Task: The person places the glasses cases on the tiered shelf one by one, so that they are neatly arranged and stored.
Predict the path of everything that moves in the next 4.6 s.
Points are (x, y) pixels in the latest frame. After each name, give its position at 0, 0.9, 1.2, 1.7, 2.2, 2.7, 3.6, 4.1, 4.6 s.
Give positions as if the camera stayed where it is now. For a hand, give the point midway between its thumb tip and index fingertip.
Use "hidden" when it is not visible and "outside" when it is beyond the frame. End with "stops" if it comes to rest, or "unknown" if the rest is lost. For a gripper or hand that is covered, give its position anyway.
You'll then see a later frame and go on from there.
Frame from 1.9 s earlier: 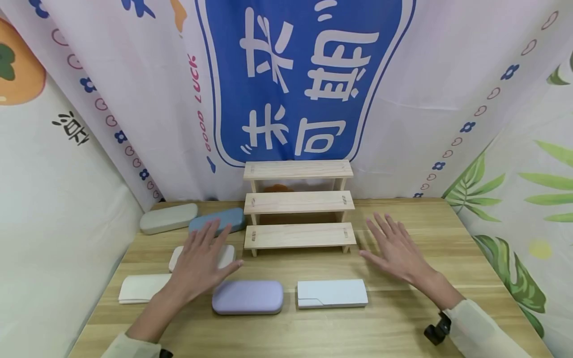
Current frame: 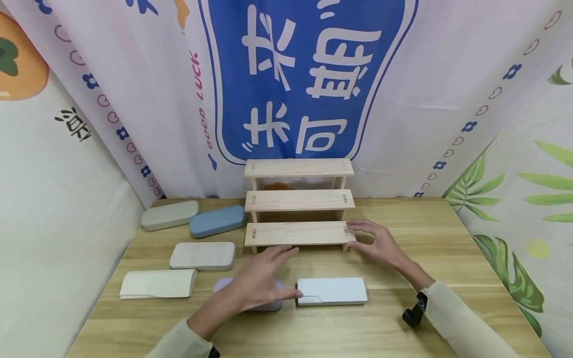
white rectangular glasses case: (331, 291) (331, 291) (331, 291) (332, 291) (332, 291) (329, 286) (314, 269) (312, 254) (313, 234)
left hand: (292, 269) (308, 288) (309, 292) (309, 292) (309, 289) (304, 285) (290, 270) (287, 255) (287, 236)

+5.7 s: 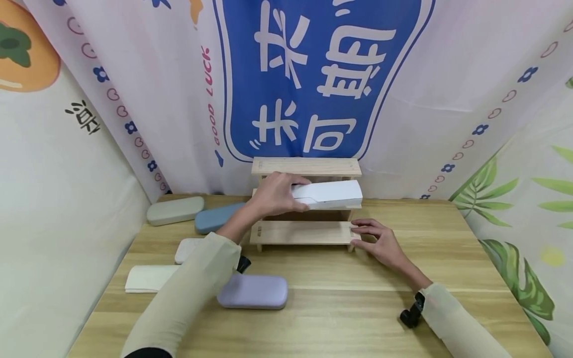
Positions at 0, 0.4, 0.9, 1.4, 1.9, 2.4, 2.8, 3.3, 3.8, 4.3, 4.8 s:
white rectangular glasses case: (327, 194) (331, 184) (336, 174) (337, 169) (339, 167) (340, 164) stops
left hand: (302, 196) (306, 186) (312, 175) (315, 171) (317, 167) (317, 164) (315, 161) (316, 160) (312, 159) (309, 164) (302, 172)

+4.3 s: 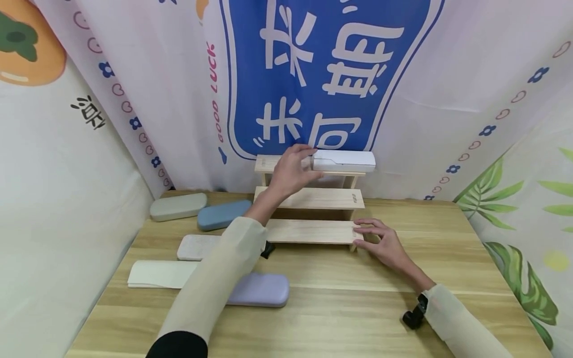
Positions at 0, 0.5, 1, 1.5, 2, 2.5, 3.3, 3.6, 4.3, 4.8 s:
left hand: (313, 163) (306, 171) (302, 191) (292, 211) (281, 232) (273, 244) (253, 264) (248, 272) (240, 286) (238, 287)

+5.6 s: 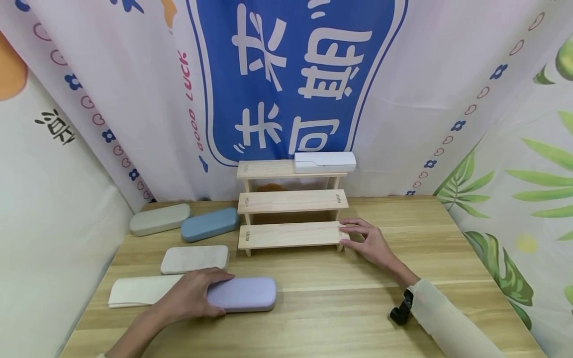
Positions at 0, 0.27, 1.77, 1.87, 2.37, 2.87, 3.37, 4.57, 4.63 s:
lavender glasses case: (241, 294) (240, 293) (240, 259) (241, 256) (242, 239) (243, 223) (243, 209) (246, 184) (246, 183)
left hand: (223, 292) (222, 290) (223, 260) (223, 258) (222, 241) (224, 225) (223, 212) (228, 186) (229, 185)

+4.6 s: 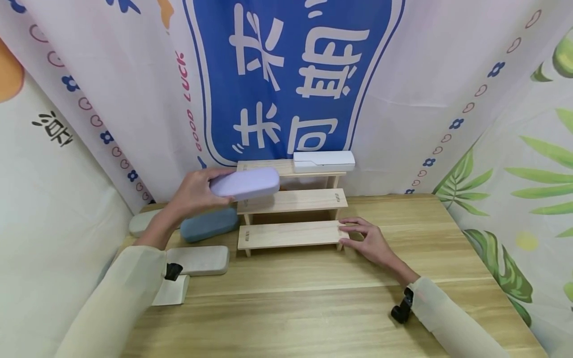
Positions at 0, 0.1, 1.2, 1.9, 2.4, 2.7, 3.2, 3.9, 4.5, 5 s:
lavender glasses case: (244, 184) (245, 183) (258, 171) (260, 167) stops
left hand: (227, 186) (227, 186) (239, 174) (241, 168) (241, 166) (241, 165) (241, 164) (233, 166) (220, 178) (213, 200)

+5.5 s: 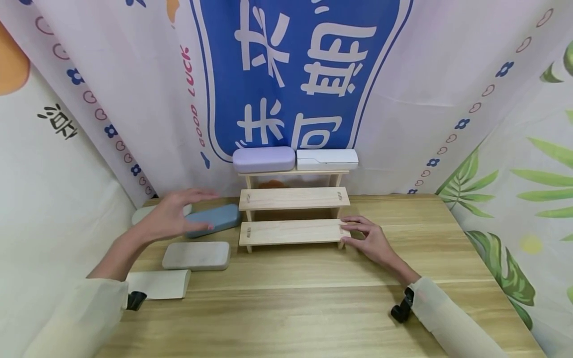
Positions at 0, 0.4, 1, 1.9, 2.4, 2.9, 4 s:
left hand: (210, 212) (201, 225) (185, 238) (155, 263) (144, 277) (141, 282) (142, 286)

